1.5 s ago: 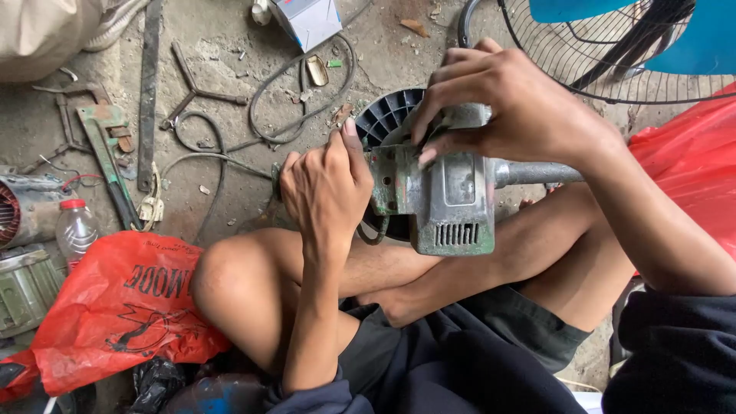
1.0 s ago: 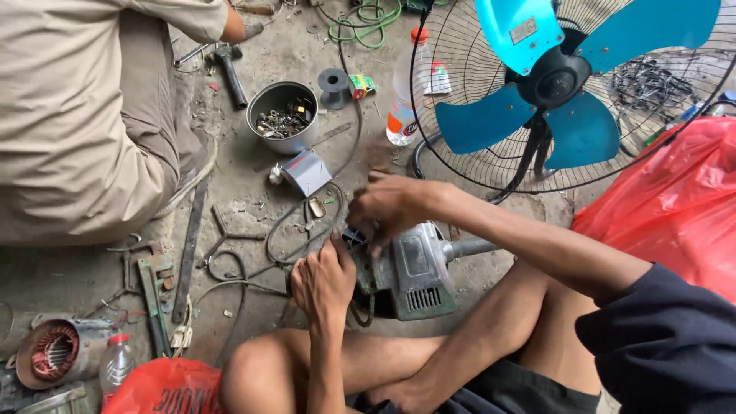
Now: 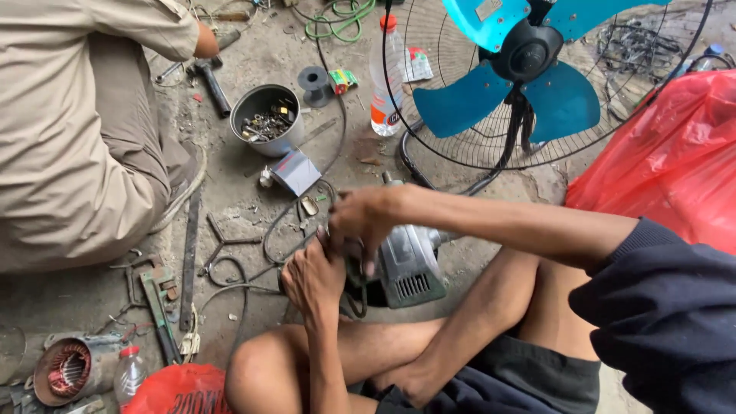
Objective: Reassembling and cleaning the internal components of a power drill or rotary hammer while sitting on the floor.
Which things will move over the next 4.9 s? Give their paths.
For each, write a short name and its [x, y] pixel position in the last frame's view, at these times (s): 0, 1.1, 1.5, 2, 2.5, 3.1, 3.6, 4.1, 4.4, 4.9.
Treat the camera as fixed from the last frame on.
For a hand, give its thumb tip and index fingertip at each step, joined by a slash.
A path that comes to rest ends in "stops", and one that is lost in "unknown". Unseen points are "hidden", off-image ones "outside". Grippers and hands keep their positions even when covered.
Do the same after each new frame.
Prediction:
grey and green power drill: [398, 253] [394, 257] [399, 257] [394, 249] [401, 257] [399, 267] [396, 267] [401, 276] [394, 264] [391, 261]
small piece of sandpaper: [354, 247] [348, 247] [357, 257] [346, 231] [349, 244] [348, 265] [344, 256] [350, 278] [344, 253] [344, 241]
left hand: [320, 227]/[327, 265] [316, 230]/[321, 268] [319, 231]/[326, 268] [319, 238]/[314, 256] [327, 256]/[318, 257] [327, 259]/[314, 251] [318, 264]/[308, 249] [323, 256]/[311, 257] [316, 256]/[305, 244] [309, 247]/[305, 262]
right hand: [375, 278]/[348, 258] [372, 267]/[350, 242] [380, 286]/[361, 262] [366, 258]/[359, 234] [370, 269]/[358, 246] [370, 285]/[355, 268] [367, 276]/[356, 258] [374, 298]/[354, 281] [364, 277]/[348, 254] [358, 261]/[352, 240]

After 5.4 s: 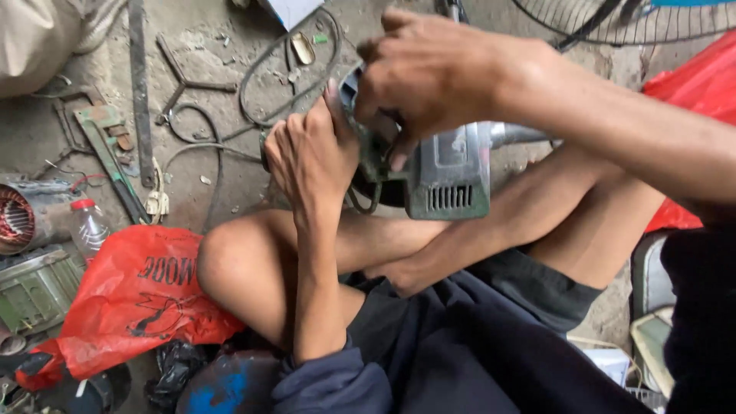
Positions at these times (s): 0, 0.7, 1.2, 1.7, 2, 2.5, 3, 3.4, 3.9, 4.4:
grey and green power drill: [439, 155] [441, 150] [428, 132] [436, 138] [442, 149] [449, 157] [450, 146] [454, 162] [451, 150] [440, 135]
small piece of sandpaper: [385, 127] [495, 115] [573, 107] [475, 124] [395, 114] [388, 151] [388, 126] [385, 155] [386, 134] [403, 55]
left hand: [334, 95]/[322, 114] [326, 88]/[324, 104] [322, 92]/[322, 99] [332, 94]/[333, 111] [333, 93]/[341, 116] [340, 93]/[341, 112] [341, 92]/[339, 109] [342, 99]/[326, 69] [346, 101]/[330, 66] [328, 89]/[330, 91]
right hand: [403, 169]/[400, 132] [402, 148]/[407, 124] [552, 115]/[566, 118] [480, 135]/[480, 114] [402, 140]/[402, 107] [405, 179]/[382, 144] [402, 164]/[402, 130] [403, 184]/[391, 160] [401, 173]/[366, 147] [402, 80]/[401, 44]

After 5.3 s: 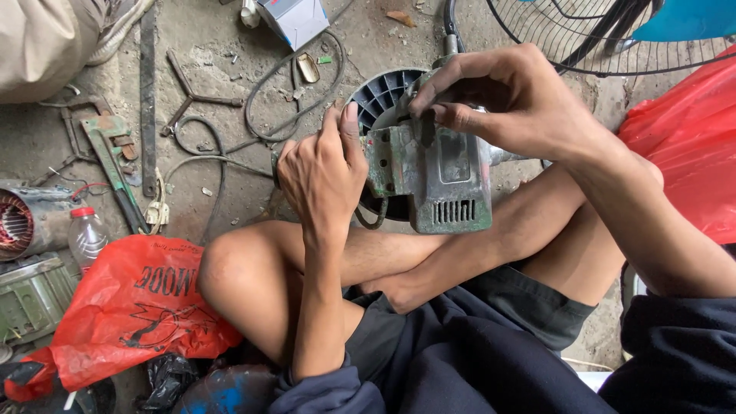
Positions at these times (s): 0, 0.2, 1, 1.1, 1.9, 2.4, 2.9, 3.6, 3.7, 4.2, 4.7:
grey and green power drill: [439, 163] [440, 164] [445, 157] [444, 157] [439, 151] [437, 151] [440, 159] [441, 167] [446, 177] [448, 181] [455, 177]
small piece of sandpaper: [425, 124] [417, 125] [437, 117] [435, 119] [504, 219] [485, 211] [421, 133] [398, 132] [402, 155] [398, 165] [406, 164]
left hand: [349, 110]/[336, 117] [357, 111]/[345, 119] [358, 111]/[346, 110] [357, 111]/[347, 112] [354, 107]/[347, 115] [352, 109]/[348, 113] [352, 114]/[346, 120] [342, 114]/[340, 116] [343, 113]/[336, 106] [346, 101]/[341, 97] [356, 101]/[349, 129]
right hand: [434, 123]/[420, 108] [423, 124]/[406, 109] [435, 115]/[422, 94] [435, 126]/[413, 83] [517, 207]/[521, 197] [492, 218]/[487, 193] [420, 136]/[413, 119] [395, 149]/[414, 124] [398, 186]/[404, 156] [404, 193]/[384, 158] [405, 199]/[410, 169]

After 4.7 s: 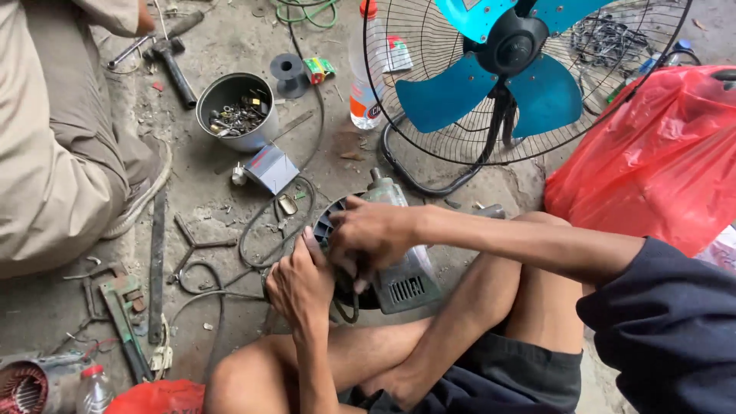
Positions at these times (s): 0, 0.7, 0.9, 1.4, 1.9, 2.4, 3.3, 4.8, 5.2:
grey and green power drill: [400, 267] [397, 264] [387, 259] [378, 262] [377, 263] [390, 264] [378, 260] [380, 281] [381, 274]
small piece of sandpaper: [357, 267] [348, 266] [342, 238] [333, 240] [337, 242] [339, 262] [327, 247] [334, 274] [337, 265]
left hand: [308, 232]/[309, 253] [309, 232]/[311, 252] [303, 241]/[303, 250] [294, 251]/[288, 248] [295, 250]/[291, 247] [315, 255]/[288, 241] [291, 260]/[285, 251] [285, 260]/[281, 258] [291, 258]/[283, 254]
right hand: [364, 295]/[361, 270] [355, 287]/[353, 267] [352, 260]/[352, 236] [338, 260]/[338, 238] [347, 252]/[334, 245] [356, 284]/[324, 278] [348, 265]/[333, 244] [353, 287]/[340, 273] [364, 296]/[350, 282]

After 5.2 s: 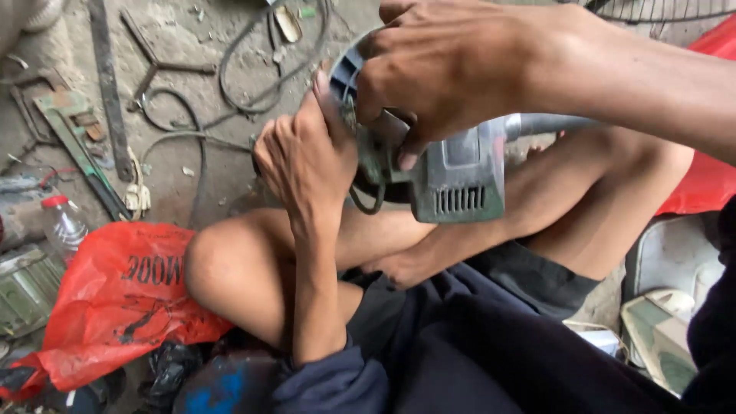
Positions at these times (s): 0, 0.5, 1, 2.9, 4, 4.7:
grey and green power drill: [449, 159] [460, 198] [451, 185] [434, 138] [453, 161] [460, 145]
small piece of sandpaper: [393, 129] [400, 189] [393, 171] [604, 117] [422, 132] [481, 82]
left hand: [331, 100]/[317, 87] [328, 91]/[317, 85] [325, 87]/[312, 72] [332, 101]/[326, 110] [359, 103]/[350, 121] [432, 152]/[358, 107]
right hand: [419, 182]/[405, 158] [421, 192]/[402, 166] [415, 179]/[399, 150] [599, 109]/[596, 108] [441, 139]/[436, 120] [474, 99]/[479, 87]

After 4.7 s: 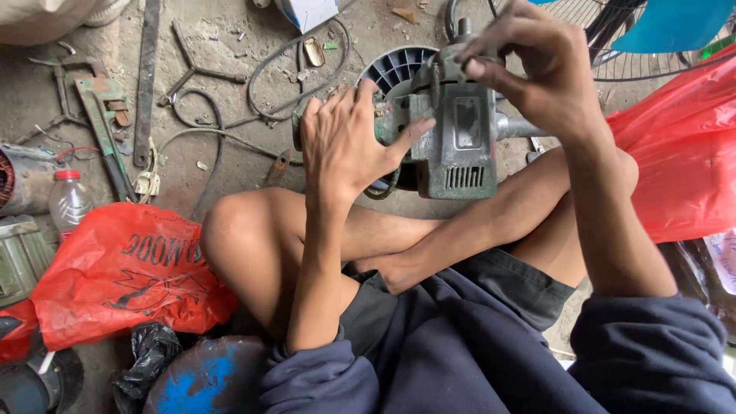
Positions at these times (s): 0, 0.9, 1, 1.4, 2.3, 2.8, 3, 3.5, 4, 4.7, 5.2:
grey and green power drill: [451, 129] [448, 135] [447, 130] [443, 126] [449, 134] [442, 130] [440, 127] [436, 135] [439, 135] [441, 136] [431, 143]
small piece of sandpaper: [469, 63] [419, 92] [410, 87] [418, 58] [408, 92] [403, 100] [400, 73] [389, 93] [394, 102] [407, 64] [553, 148]
left hand: [430, 127]/[366, 102] [428, 149]/[365, 97] [425, 135]/[360, 98] [425, 129]/[354, 99] [409, 177]/[372, 91] [407, 174]/[365, 97] [405, 171]/[356, 94] [398, 176]/[367, 103] [401, 174]/[350, 91] [403, 177]/[352, 88] [399, 193]/[365, 96]
right hand: [464, 78]/[468, 67] [424, 100]/[424, 83] [418, 94]/[408, 78] [423, 75]/[419, 57] [423, 138]/[414, 113] [421, 140]/[412, 114] [415, 130]/[410, 99] [410, 139]/[396, 112] [415, 149]/[405, 118] [406, 97]/[422, 65] [531, 153]/[557, 139]

